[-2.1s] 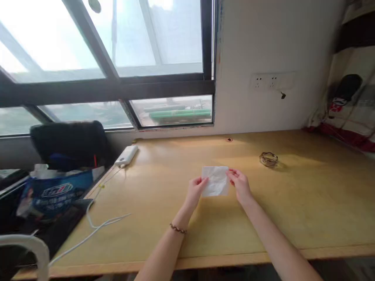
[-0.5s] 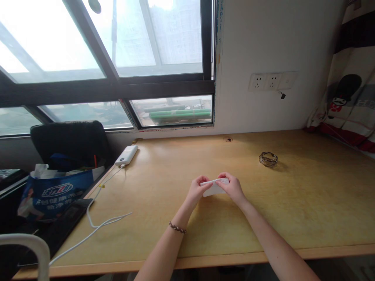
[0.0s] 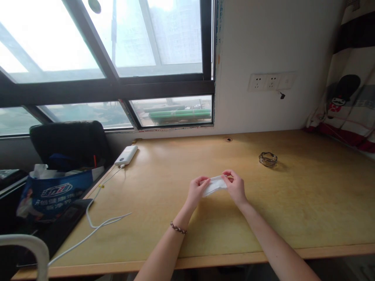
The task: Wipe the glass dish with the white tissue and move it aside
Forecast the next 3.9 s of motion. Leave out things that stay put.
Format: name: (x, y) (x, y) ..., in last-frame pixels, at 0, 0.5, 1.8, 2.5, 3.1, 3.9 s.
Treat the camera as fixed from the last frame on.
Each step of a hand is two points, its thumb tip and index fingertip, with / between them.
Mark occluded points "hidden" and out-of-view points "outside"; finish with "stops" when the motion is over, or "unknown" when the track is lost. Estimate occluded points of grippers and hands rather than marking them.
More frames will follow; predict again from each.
white tissue: (215, 186) (218, 181) (273, 192) (281, 193) stops
left hand: (212, 180)/(211, 182) (205, 176)/(206, 180) (215, 187)/(214, 192) (239, 266)/(246, 272) outside (214, 181)/(215, 187)
right hand: (223, 175)/(223, 175) (228, 171)/(230, 171) (274, 184)/(275, 180) outside outside (217, 178)/(220, 180)

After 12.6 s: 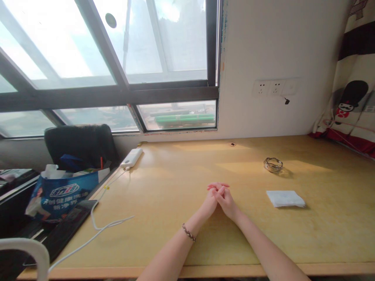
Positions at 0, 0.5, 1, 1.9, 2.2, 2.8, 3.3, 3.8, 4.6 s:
white tissue: (285, 198) (285, 198) (285, 198) (285, 198) (303, 206) (283, 193) (282, 191) (267, 198) (214, 229)
clear glass dish: (273, 165) (273, 165) (273, 165) (273, 165) (273, 165) (275, 165) (277, 165) (249, 168) (168, 172)
right hand: (213, 190)/(208, 187) (213, 190)/(208, 187) (213, 190)/(208, 187) (269, 194)/(267, 188) (272, 194)/(272, 194) (283, 170)/(282, 166) (285, 169)/(279, 169) (256, 170)/(252, 174) (206, 187)/(204, 191)

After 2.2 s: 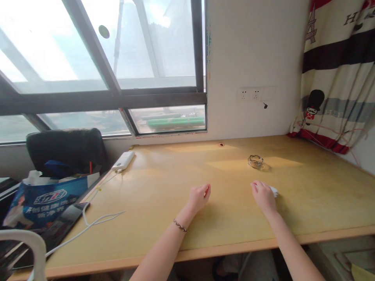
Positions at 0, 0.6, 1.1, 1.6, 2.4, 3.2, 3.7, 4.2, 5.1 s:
white tissue: (274, 192) (261, 184) (261, 182) (246, 188) (200, 215) (203, 213) (200, 203) (203, 187) (201, 181)
clear glass dish: (255, 162) (256, 161) (257, 161) (233, 164) (160, 171) (154, 170) stops
left hand: (209, 188)/(210, 192) (240, 176)/(242, 175) (258, 170)/(258, 165) (232, 173)/(233, 172) (164, 178)/(163, 178) (157, 174)/(155, 175) (160, 174)/(157, 169) (201, 184)/(200, 188) (188, 180)/(189, 178)
right hand: (253, 185)/(252, 186) (262, 165)/(262, 162) (263, 164)/(260, 165) (238, 165)/(236, 170) (194, 182)/(193, 186) (198, 180)/(196, 185) (202, 178)/(203, 181) unknown

